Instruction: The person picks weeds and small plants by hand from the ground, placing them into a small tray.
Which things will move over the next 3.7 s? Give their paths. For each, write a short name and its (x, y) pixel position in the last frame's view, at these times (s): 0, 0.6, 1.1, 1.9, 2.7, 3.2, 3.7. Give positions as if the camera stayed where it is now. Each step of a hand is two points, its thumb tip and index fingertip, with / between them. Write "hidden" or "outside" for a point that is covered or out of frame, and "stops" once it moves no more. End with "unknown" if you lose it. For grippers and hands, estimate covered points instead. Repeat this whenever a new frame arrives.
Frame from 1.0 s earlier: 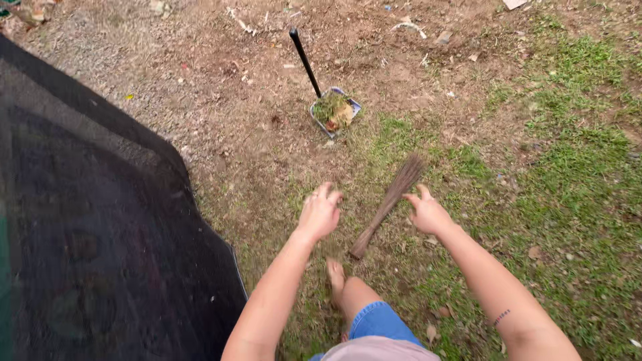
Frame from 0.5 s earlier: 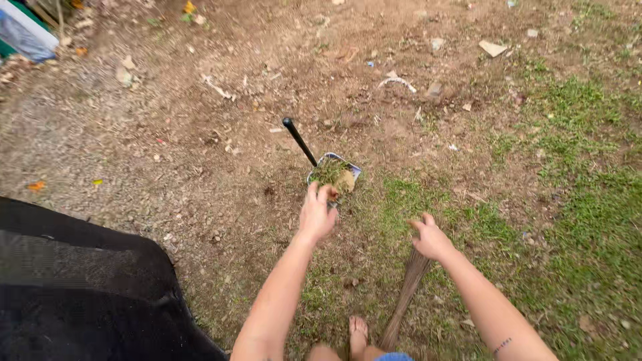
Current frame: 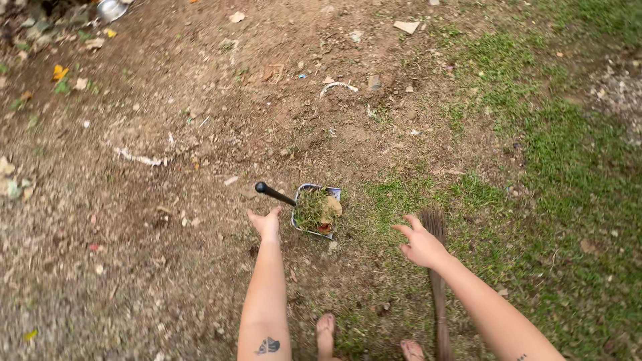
long-handled dustpan filled with weeds: (312, 209) (292, 185) (279, 163) (312, 146) (390, 199) (431, 207) (464, 212)
left hand: (280, 208)/(246, 210) (263, 191)/(252, 179) (236, 174)/(231, 169) (238, 146)/(232, 140) (318, 152)/(314, 151) (408, 179)/(399, 177) (475, 197)/(468, 178)
right hand: (402, 250)/(394, 230) (402, 262)/(398, 242) (400, 268)/(402, 251) (383, 295)/(389, 281) (379, 312)/(387, 298) (379, 303)/(385, 291) (386, 299)/(390, 286)

